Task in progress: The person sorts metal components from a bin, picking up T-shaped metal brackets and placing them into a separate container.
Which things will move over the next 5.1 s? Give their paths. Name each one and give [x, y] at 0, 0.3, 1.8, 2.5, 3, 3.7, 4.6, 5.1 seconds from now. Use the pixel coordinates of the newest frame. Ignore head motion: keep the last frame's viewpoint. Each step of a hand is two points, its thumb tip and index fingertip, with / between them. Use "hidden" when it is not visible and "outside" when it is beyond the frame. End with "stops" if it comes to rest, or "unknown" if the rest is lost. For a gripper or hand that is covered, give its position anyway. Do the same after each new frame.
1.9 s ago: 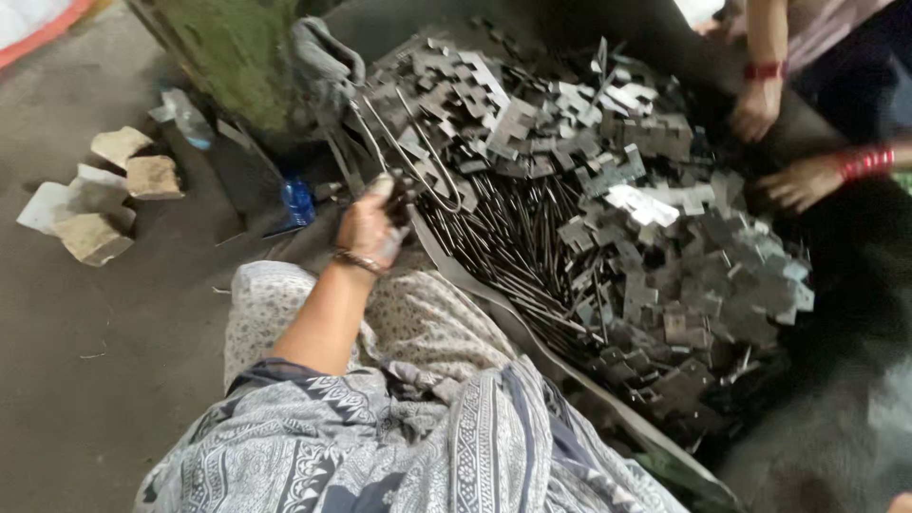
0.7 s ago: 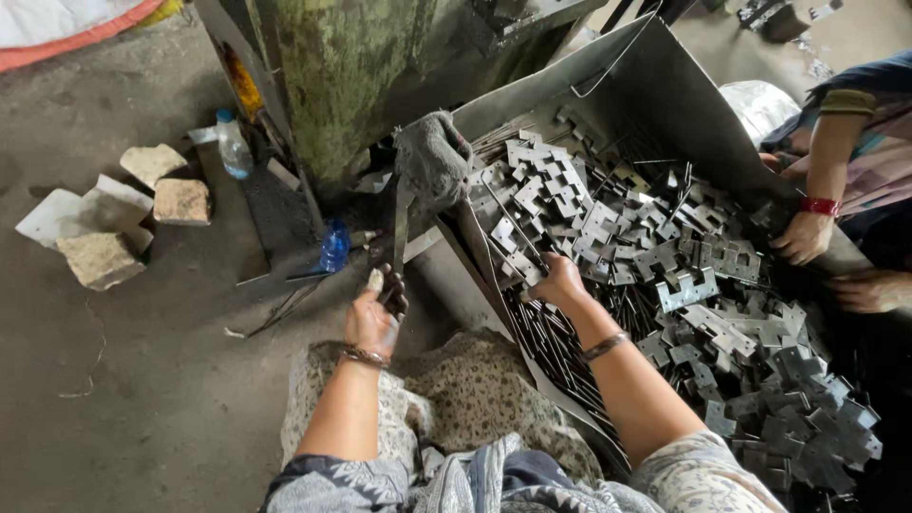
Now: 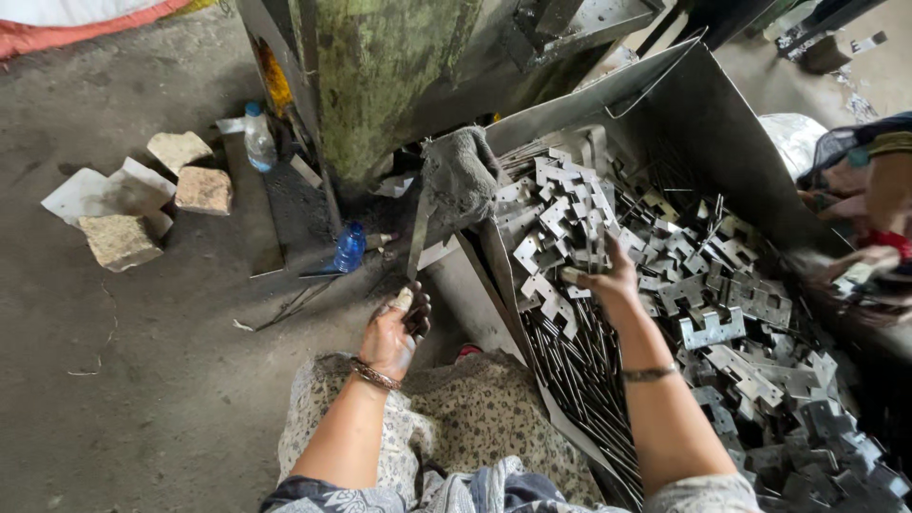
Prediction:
U-shaped metal wire tool: [598, 228] [530, 201] [599, 281] [677, 422] [609, 351] [691, 355] [697, 402] [695, 411]
left hand: [404, 297]/[415, 289] [406, 298]/[415, 286] [404, 295]/[413, 283] [415, 292]/[417, 287] [416, 295]/[421, 289] [418, 296]/[422, 291] [443, 297]/[446, 294] [442, 302]/[443, 297]
right hand: [565, 276]/[588, 240] [537, 243]/[544, 208] [607, 327]/[619, 276] [700, 475]/[695, 409] [604, 381]/[571, 317] [673, 360]/[676, 307] [702, 425]/[698, 358] [671, 402]/[655, 338]

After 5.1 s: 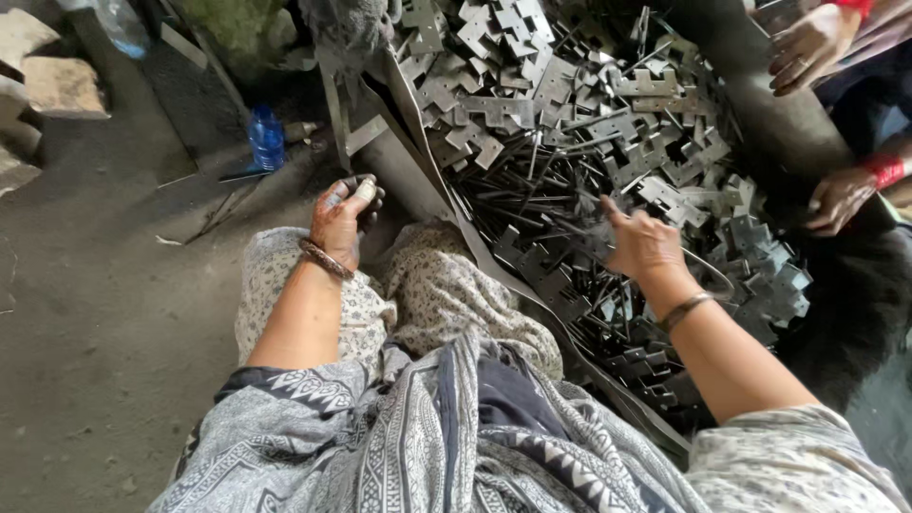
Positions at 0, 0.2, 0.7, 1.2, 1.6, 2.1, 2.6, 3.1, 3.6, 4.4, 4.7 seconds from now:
U-shaped metal wire tool: [641, 249] [664, 252] [613, 283] [650, 278] [694, 250] [572, 139] [426, 30] [521, 175] [560, 152] [446, 129] [446, 129]
left hand: [368, 182]/[369, 177] [373, 180]/[374, 174] [389, 184]/[391, 179] [385, 186]/[385, 182] [387, 182]/[389, 178] [363, 197]/[364, 189] [365, 191]/[372, 180] [357, 174]/[361, 175] [370, 176]/[369, 168] [545, 248]/[541, 192] [535, 252]/[529, 188]
right hand: [620, 247]/[602, 186] [653, 273]/[654, 211] [613, 304]/[612, 260] [597, 292]/[579, 224] [676, 249]/[692, 214] [535, 107]/[529, 104] [420, 66]/[422, 8] [533, 190]/[511, 131] [543, 197]/[576, 154] [708, 401]/[722, 365] [667, 380]/[679, 343]

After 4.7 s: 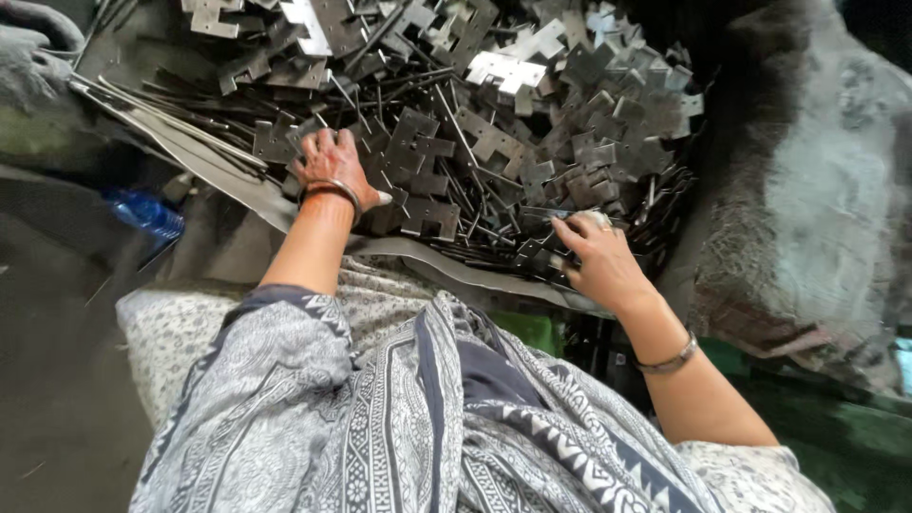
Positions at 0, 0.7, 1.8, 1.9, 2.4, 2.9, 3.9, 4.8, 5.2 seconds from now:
notched metal hinge plate: [559, 228] [703, 204] [582, 203] [536, 210] [739, 176] [838, 206] [823, 227] hidden hidden
notched metal hinge plate: [296, 141] [421, 163] [459, 217] [490, 235] [718, 182] [827, 208] [814, 228] hidden hidden
notched metal hinge plate: hidden hidden hidden hidden hidden [352, 213] [309, 155] hidden hidden
notched metal hinge plate: hidden hidden hidden hidden hidden hidden [582, 166] [677, 200] [610, 208]
notched metal hinge plate: hidden hidden hidden hidden hidden hidden hidden [479, 204] [392, 175]
left hand: [385, 203]/[345, 143] [400, 130]/[410, 108] [476, 185]/[486, 184] [487, 202]/[502, 201] [383, 209]/[351, 195] [345, 219]/[293, 185] [288, 93]/[302, 95] [491, 212]/[495, 206] [418, 159]/[427, 166]
right hand: [562, 267]/[556, 226] [712, 205]/[725, 179] [574, 229]/[582, 181] [537, 241]/[541, 189] [744, 234]/[740, 204] [805, 222]/[845, 195] [582, 191]/[598, 164] [717, 195]/[716, 181] [624, 201]/[608, 166]

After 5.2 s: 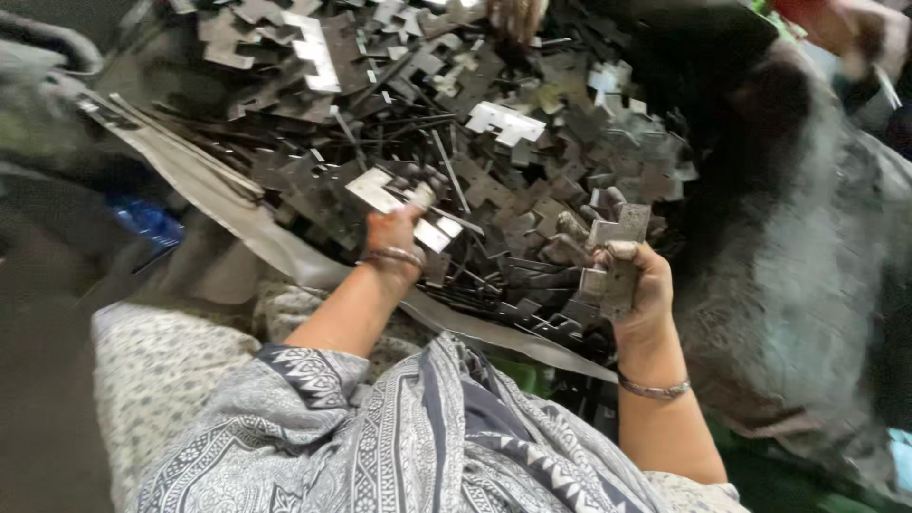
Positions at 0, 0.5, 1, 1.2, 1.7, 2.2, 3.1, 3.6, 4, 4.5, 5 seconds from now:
notched metal hinge plate: [616, 259] [471, 286] [872, 250] [801, 264] [777, 301] [777, 301] hidden hidden hidden hidden hidden
notched metal hinge plate: [403, 208] [463, 269] [859, 253] [792, 264] [765, 301] [765, 301] hidden hidden hidden hidden hidden
notched metal hinge plate: hidden hidden hidden [462, 169] [444, 140] hidden hidden hidden hidden hidden hidden
notched metal hinge plate: hidden hidden hidden hidden [582, 223] [621, 248] [546, 269] [795, 272] [786, 306] hidden hidden
notched metal hinge plate: hidden hidden hidden hidden hidden [482, 248] [522, 250] [783, 273] [777, 306] hidden hidden
notched metal hinge plate: hidden hidden hidden hidden hidden hidden hidden [441, 232] [391, 168] hidden hidden
notched metal hinge plate: hidden hidden hidden hidden hidden hidden hidden hidden hidden [475, 248] [401, 171]
left hand: [423, 186]/[430, 194] [492, 244]/[501, 240] [458, 166]/[446, 130] [466, 178]/[464, 144] [427, 182]/[426, 150] [482, 254]/[486, 248] [555, 269]/[542, 260] [442, 241]/[434, 212] [392, 155]/[398, 149] [492, 273]/[484, 257] [333, 226]/[333, 168]
right hand: [621, 244]/[607, 208] [501, 298]/[490, 238] [831, 293]/[862, 262] [787, 295]/[805, 272] [574, 254]/[569, 206] [649, 258]/[646, 242] [552, 309]/[552, 260] [787, 295]/[804, 272] [584, 247]/[622, 213] [598, 255]/[607, 232] [489, 295]/[469, 259]

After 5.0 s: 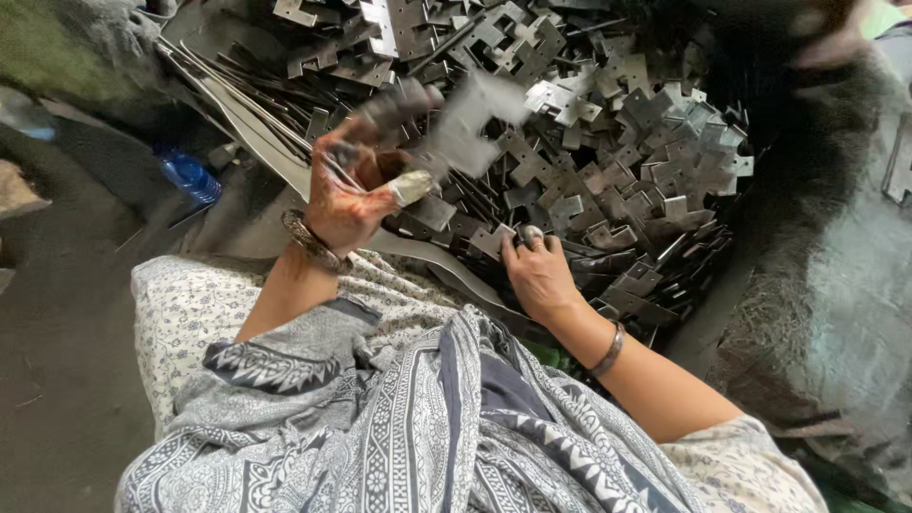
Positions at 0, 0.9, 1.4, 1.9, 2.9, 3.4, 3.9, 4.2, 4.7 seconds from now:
notched metal hinge plate: [467, 125] [505, 239] [848, 222] [858, 277] hidden hidden hidden hidden hidden
notched metal hinge plate: [499, 239] [531, 264] [870, 221] [870, 279] hidden hidden hidden hidden hidden
notched metal hinge plate: hidden hidden hidden hidden [723, 249] [660, 258] [590, 227] [585, 235] [570, 210]
notched metal hinge plate: hidden hidden hidden hidden [463, 196] [499, 193] [485, 206] [472, 219] [550, 206]
left hand: [391, 180]/[396, 119] [510, 218]/[530, 237] [431, 221]/[398, 134] [454, 205]/[447, 175] [475, 206]/[488, 201] [487, 196]/[497, 183] [501, 206]/[507, 214] [493, 210]/[498, 214] [558, 235]/[556, 216]
right hand: [526, 271]/[509, 233] [525, 288]/[526, 238] [830, 257]/[858, 236] [747, 246]/[794, 221] [760, 249]/[773, 235] [676, 244]/[660, 209] [582, 257]/[592, 208] [584, 257]/[595, 207] [572, 262]/[570, 219]

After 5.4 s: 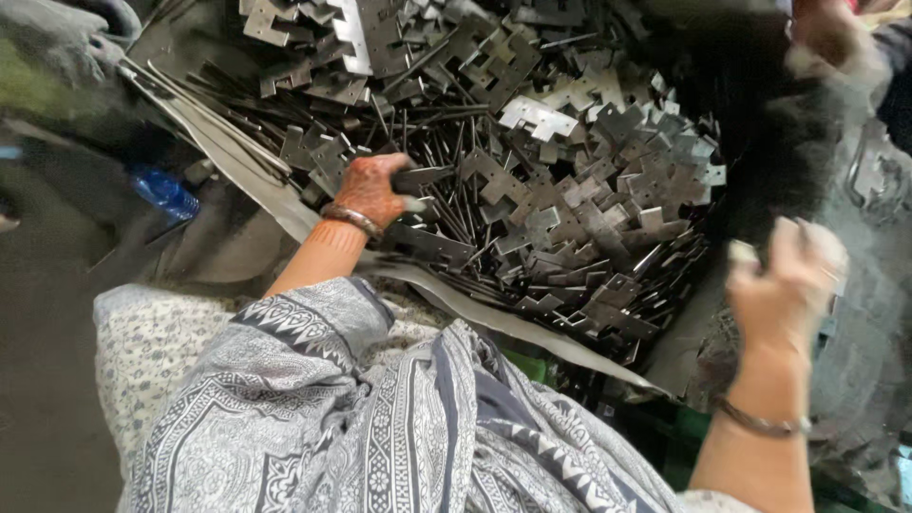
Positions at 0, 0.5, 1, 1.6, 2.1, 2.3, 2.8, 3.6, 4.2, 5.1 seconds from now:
notched metal hinge plate: [707, 268] [825, 300] hidden hidden hidden hidden hidden hidden hidden hidden
notched metal hinge plate: [673, 259] [814, 300] hidden hidden hidden hidden hidden hidden hidden hidden
notched metal hinge plate: hidden [611, 231] [634, 250] [588, 239] [526, 232] [693, 229] [831, 280] [814, 303] [814, 303] hidden
notched metal hinge plate: hidden hidden [472, 237] [407, 202] [503, 228] [678, 229] [821, 280] [804, 301] [804, 301] hidden
notched metal hinge plate: hidden hidden hidden hidden hidden hidden hidden [592, 258] [604, 257] [720, 234]
notched metal hinge plate: hidden hidden hidden hidden hidden hidden hidden [466, 253] [408, 199] [701, 235]
left hand: [422, 203]/[409, 158] [459, 187]/[445, 174] [479, 249]/[477, 233] [417, 176]/[427, 202] [526, 250]/[523, 247] [466, 282]/[457, 240] [444, 229]/[457, 220] [476, 263]/[472, 260] [421, 183]/[423, 203] [478, 266]/[446, 233]
right hand: [742, 256]/[779, 239] [611, 238]/[625, 223] [629, 259]/[644, 243] [598, 242]/[616, 193] [533, 277]/[533, 230] [708, 264]/[706, 239] [789, 288]/[837, 277] [606, 263]/[606, 243] [612, 246]/[608, 220] [712, 272]/[725, 246]

